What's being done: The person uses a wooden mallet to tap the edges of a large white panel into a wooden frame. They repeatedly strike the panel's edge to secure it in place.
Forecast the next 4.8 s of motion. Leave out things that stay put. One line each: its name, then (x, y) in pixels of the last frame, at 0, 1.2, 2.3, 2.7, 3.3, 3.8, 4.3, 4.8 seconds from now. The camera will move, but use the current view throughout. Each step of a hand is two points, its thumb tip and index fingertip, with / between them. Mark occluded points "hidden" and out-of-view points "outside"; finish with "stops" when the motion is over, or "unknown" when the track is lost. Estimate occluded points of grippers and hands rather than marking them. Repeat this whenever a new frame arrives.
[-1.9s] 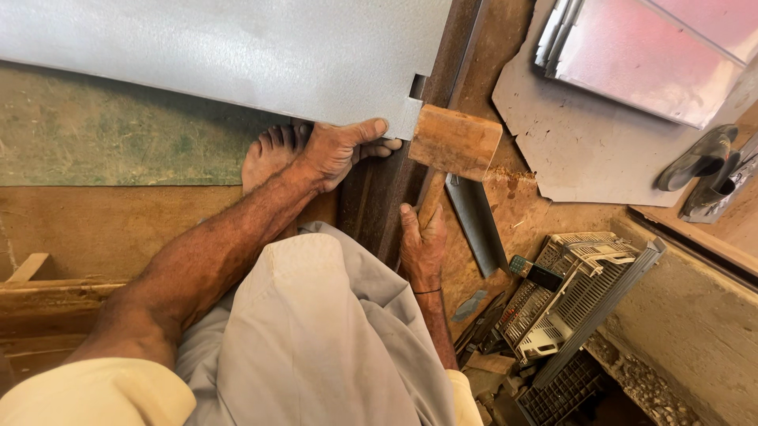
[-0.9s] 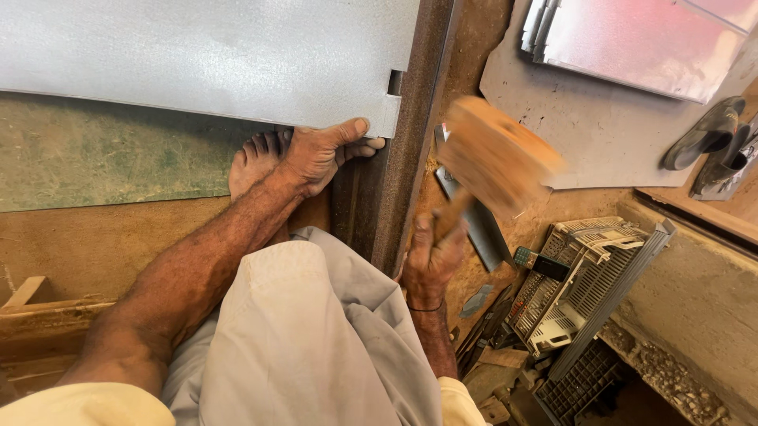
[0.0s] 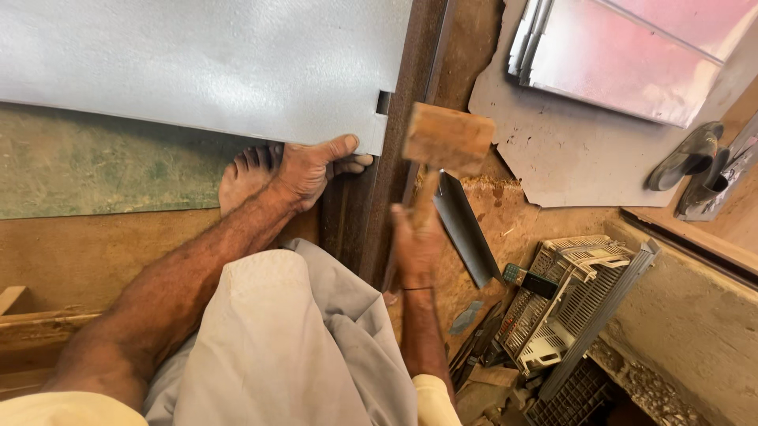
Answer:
wooden mallet: (447, 143) (451, 137) (420, 279) outside hidden outside outside outside
left hand: (352, 136)/(356, 129) (350, 133)/(359, 131) (209, 202)/(209, 200) (136, 223)/(142, 222) (87, 199)/(101, 207) outside/(2, 42) outside outside
right hand: (391, 207)/(429, 188) (391, 204)/(400, 210) (386, 392)/(406, 368) outside outside outside outside outside

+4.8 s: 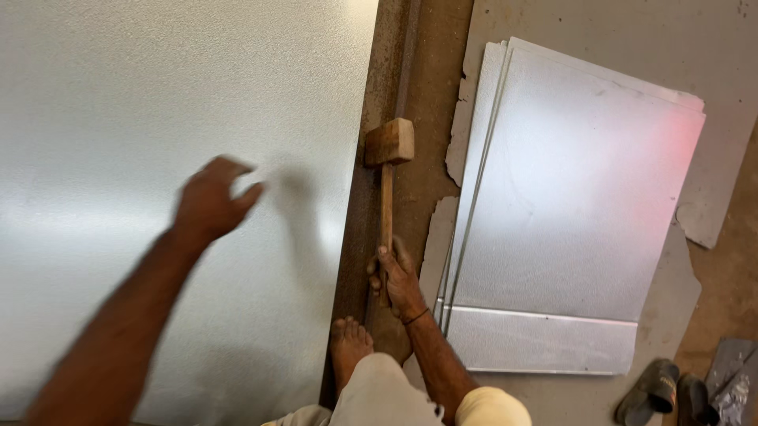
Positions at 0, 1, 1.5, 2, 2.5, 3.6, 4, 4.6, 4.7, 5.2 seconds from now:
wooden mallet: (388, 149) outside outside outside outside outside outside outside outside outside
left hand: (259, 190)/(246, 173) (351, 107)/(345, 76) (355, 105)/(349, 78) (355, 102)/(347, 73) (354, 103)/(348, 73) (353, 106)/(347, 78) (355, 102)/(348, 71) stops
right hand: (380, 244)/(374, 240) outside outside outside outside outside outside outside outside outside

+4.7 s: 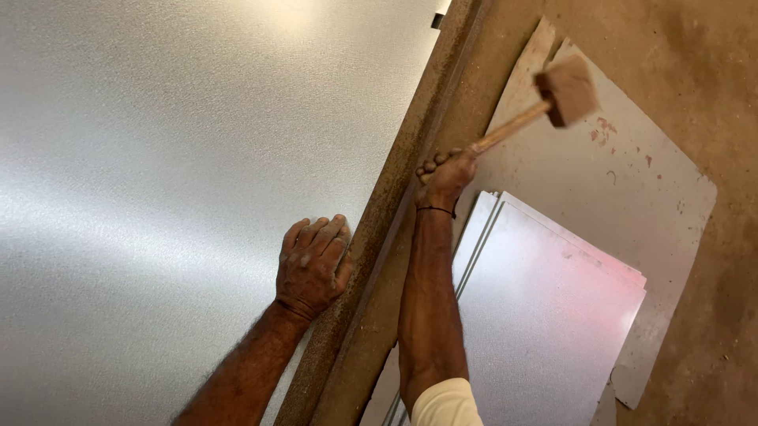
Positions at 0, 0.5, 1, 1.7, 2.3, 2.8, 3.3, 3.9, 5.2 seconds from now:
wooden mallet: (561, 96) (479, 25) (566, 93) (497, 110) (460, 99) (456, 141) (464, 189) (497, 204) (553, 298)
left hand: (347, 249)/(347, 222) (346, 247)/(347, 222) (359, 294)/(346, 247) (333, 288)/(341, 258) (332, 291)/(341, 260) (330, 295)/(338, 263) (328, 301)/(336, 268) (326, 299)/(335, 268) (342, 276)/(337, 236)
right hand: (479, 139)/(456, 144) (456, 105)/(440, 121) (512, 133)/(496, 134) (478, 126)/(467, 136) (455, 121)/(451, 128) (435, 170)/(442, 174) (432, 229)/(432, 231) (415, 282)/(415, 283) (407, 346)/(396, 339)

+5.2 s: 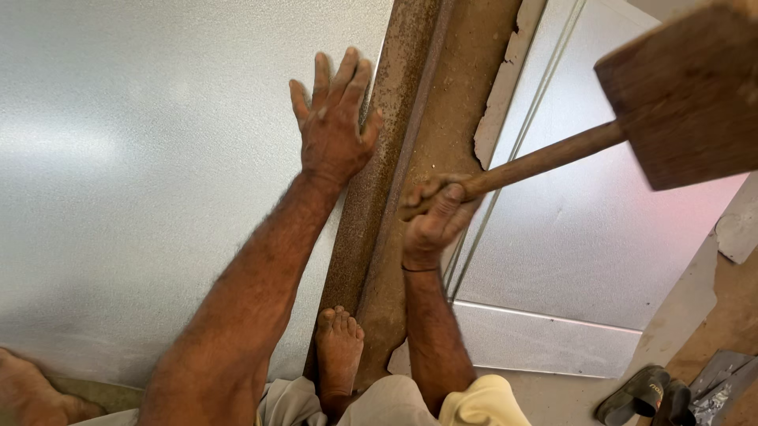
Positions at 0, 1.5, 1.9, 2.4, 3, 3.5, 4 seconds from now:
wooden mallet: (675, 104) (573, 32) (629, 28) (659, 58) (691, 58) outside outside
left hand: (375, 116)/(362, 60) (382, 88)/(362, 4) (390, 87)/outside (390, 82)/outside (394, 73)/outside (387, 65)/outside (383, 54)/outside
right hand: (451, 186)/(439, 181) (453, 145)/(423, 153) (470, 144)/(434, 152) (458, 154)/(426, 157) (461, 144)/(434, 147) (451, 145)/(428, 154) (433, 121)/(413, 144)

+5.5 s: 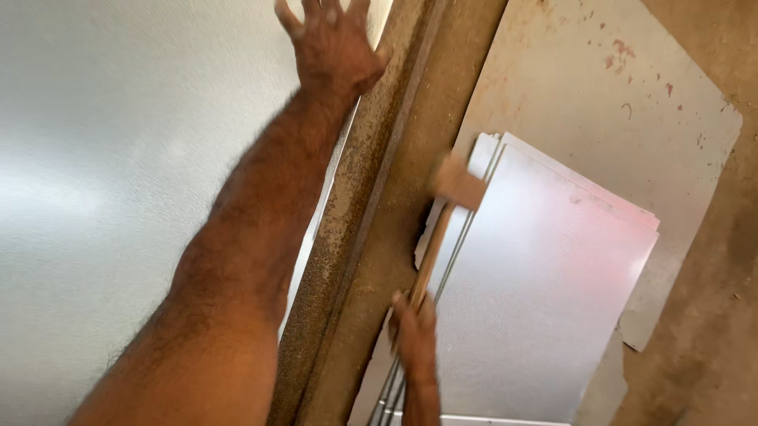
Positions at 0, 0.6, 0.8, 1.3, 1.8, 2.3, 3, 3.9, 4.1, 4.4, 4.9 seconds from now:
wooden mallet: (456, 189) (412, 245) (405, 254) (390, 260) (390, 260) (390, 260) (403, 269) (375, 321) (351, 303) (344, 323) (358, 345)
left hand: (392, 49)/(360, 9) (296, 330)/(303, 296) (284, 338)/(289, 309) (249, 363)/(255, 333) (263, 338)/(265, 317) (259, 344)/(271, 323) outside/(242, 414) outside/(240, 409) outside/(240, 408) outside/(240, 407) outside/(243, 402)
right hand: (394, 294)/(397, 301) (339, 333)/(339, 332) (339, 348)/(340, 345) outside outside outside (349, 358)/(357, 350) (357, 406)/(361, 380) (337, 386)/(339, 379) (329, 420)/(332, 411) outside

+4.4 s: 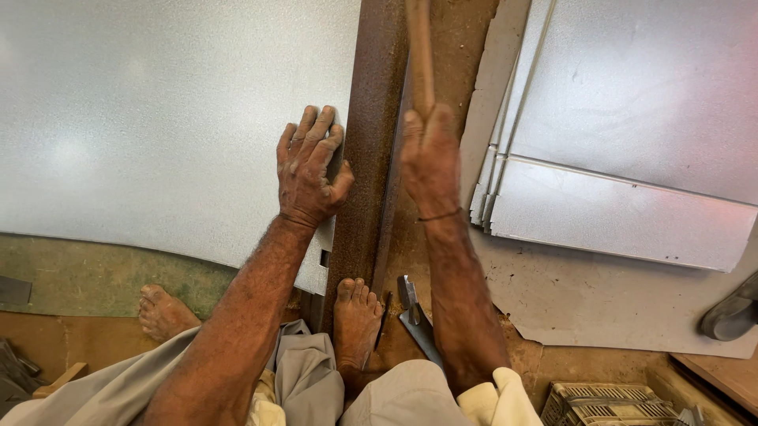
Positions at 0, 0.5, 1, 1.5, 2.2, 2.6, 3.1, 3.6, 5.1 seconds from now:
wooden mallet: (419, 41) (434, 46) (476, 22) (642, 41) outside outside outside outside (501, 19)
left hand: (339, 163)/(339, 129) (339, 160)/(340, 124) (348, 144)/(338, 98) (355, 71)/(350, 16) (370, 27)/outside (372, 16)/outside (364, 26)/outside (350, 13)/outside outside
right hand: (417, 121)/(420, 125) (409, 180)/(418, 180) (424, 185)/(422, 182) (446, 137)/(419, 137) (422, 95)/(409, 101) (427, 69)/(403, 89) (452, 28)/(428, 42) outside/(428, 21) (437, 152)/(428, 170)

